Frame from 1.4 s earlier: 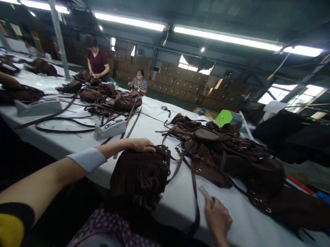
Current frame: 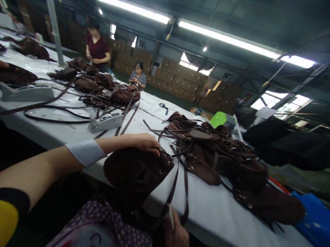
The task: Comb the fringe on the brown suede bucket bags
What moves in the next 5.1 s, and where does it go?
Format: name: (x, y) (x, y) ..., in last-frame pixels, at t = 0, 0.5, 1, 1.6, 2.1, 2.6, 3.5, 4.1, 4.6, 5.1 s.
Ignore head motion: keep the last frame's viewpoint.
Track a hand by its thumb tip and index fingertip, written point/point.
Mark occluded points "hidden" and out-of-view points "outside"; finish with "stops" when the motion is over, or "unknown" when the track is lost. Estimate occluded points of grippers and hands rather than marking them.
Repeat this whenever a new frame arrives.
brown suede fringed bucket bag: (136, 174) (132, 171) (131, 171) (138, 164) (142, 174) (141, 170) (140, 174) (141, 175) (129, 180) (121, 187)
small pale plastic comb: (171, 216) (151, 168) (129, 208) (154, 187) (157, 183) (151, 193) (169, 175) (163, 183) (134, 197) outside
left hand: (158, 155)/(154, 152) (159, 155)/(152, 152) (156, 150)/(150, 147) (163, 145)/(165, 142) (156, 177)/(154, 179) (159, 168)/(158, 170) (159, 168)/(153, 171) (164, 169)/(169, 156) (153, 165)/(155, 162) (153, 170)/(151, 167)
right hand: (165, 218)/(165, 202) (163, 178)/(154, 165) (137, 222)/(133, 201) (155, 194)/(154, 178) (158, 184)/(155, 174) (152, 199)/(150, 187) (173, 181)/(170, 171) (159, 183)/(157, 188) (131, 203)/(131, 206) outside

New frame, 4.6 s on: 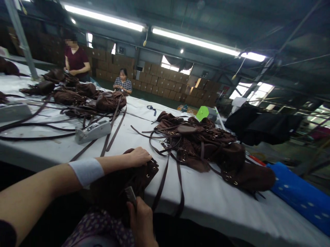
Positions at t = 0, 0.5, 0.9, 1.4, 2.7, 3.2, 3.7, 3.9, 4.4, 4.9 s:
brown suede fringed bucket bag: (124, 181) (116, 187) (104, 196) (74, 214) (104, 181) (122, 178) (125, 152) (113, 168) (113, 175) (118, 153)
small pale plastic comb: (131, 196) outside (150, 191) hidden (119, 211) (120, 228) (130, 228) (147, 188) (126, 195) (128, 195)
left hand: (146, 163)/(147, 160) (144, 165)/(143, 163) (149, 151)/(144, 147) (135, 166)/(130, 160) (136, 144)/(130, 147) (144, 141)/(140, 142) (137, 125)/(135, 128) (140, 141)/(136, 143) (143, 151)/(138, 150) (131, 125)/(129, 128)
right hand: (129, 201)/(129, 205) outside (175, 198)/(157, 184) (144, 197)/(125, 190) (134, 214)/(121, 203) (132, 236)/(123, 219) (147, 223)/(139, 210) (155, 188)/(150, 184) (136, 192)/(130, 192) unknown

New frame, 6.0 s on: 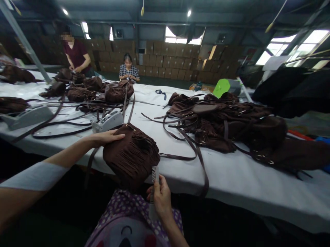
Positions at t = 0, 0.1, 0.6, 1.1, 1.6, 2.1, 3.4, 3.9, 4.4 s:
brown suede fringed bucket bag: (131, 155) (132, 159) (137, 170) (119, 202) outside outside hidden hidden outside
small pale plastic comb: (155, 183) (154, 183) (177, 186) (146, 212) outside outside outside outside outside
left hand: (125, 137)/(128, 134) (126, 141)/(127, 136) (127, 149)/(127, 148) (114, 180)/(119, 175) outside outside unknown
right hand: (156, 178)/(154, 175) (156, 178)/(154, 174) (177, 195)/(178, 177) (154, 241)/(149, 210) outside outside outside outside outside

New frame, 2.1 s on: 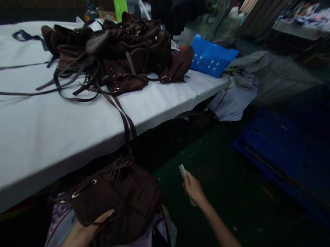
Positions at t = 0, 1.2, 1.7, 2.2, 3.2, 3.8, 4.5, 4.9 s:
brown suede fringed bucket bag: (118, 202) hidden hidden (108, 199) (108, 195) (110, 193) (109, 194) (108, 194)
small pale plastic comb: (185, 176) (146, 189) (151, 176) (138, 181) (142, 183) (142, 171) (137, 172) (142, 166)
right hand: (184, 175)/(178, 172) (167, 203)/(151, 189) (167, 189)/(156, 174) (152, 187)/(139, 179) (152, 190)/(147, 181) (152, 174)/(147, 169) (145, 179)/(139, 170) (148, 175)/(144, 165)

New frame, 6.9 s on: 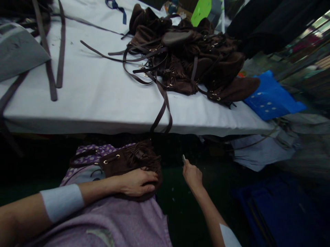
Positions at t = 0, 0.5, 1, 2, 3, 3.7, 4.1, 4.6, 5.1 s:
brown suede fringed bucket bag: (131, 167) (133, 171) (133, 169) (140, 172) (142, 171) (139, 170) (142, 182) (137, 183) (139, 181)
small pale plastic comb: (184, 159) (154, 170) (181, 171) (140, 166) (155, 159) (150, 164) (170, 171) (165, 173) (159, 174)
left hand: (153, 188)/(159, 183) (150, 160)/(157, 155) (152, 192)/(152, 195) (147, 144)/(147, 145) (151, 147)/(146, 150) (146, 185)/(147, 185) (142, 194)/(138, 195) (146, 206)/(143, 208) (156, 204)/(151, 202)
right hand: (186, 166)/(186, 164) (162, 179)/(158, 172) (181, 176)/(179, 176) (147, 172)/(144, 167) (158, 166)/(157, 162) (154, 169)/(152, 166) (171, 171)/(169, 176) (155, 183)/(153, 182) (161, 180)/(159, 178)

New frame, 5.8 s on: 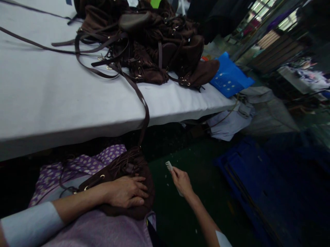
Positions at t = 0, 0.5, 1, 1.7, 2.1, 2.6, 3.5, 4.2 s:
small pale plastic comb: (171, 169) (147, 173) (168, 185) (151, 170) (166, 184) (152, 179) (146, 164) (141, 159)
left hand: (143, 203)/(148, 203) (144, 202)/(148, 206) (144, 204)/(147, 208) (141, 202)/(161, 198) (142, 188)/(151, 166) (143, 203)/(153, 203) stops
right hand: (171, 171)/(169, 172) (148, 177)/(147, 178) (165, 175)/(167, 174) (152, 172)/(151, 176) (168, 186)/(164, 185) (153, 182)/(152, 182) (144, 169)/(146, 167) (144, 165)/(143, 166)

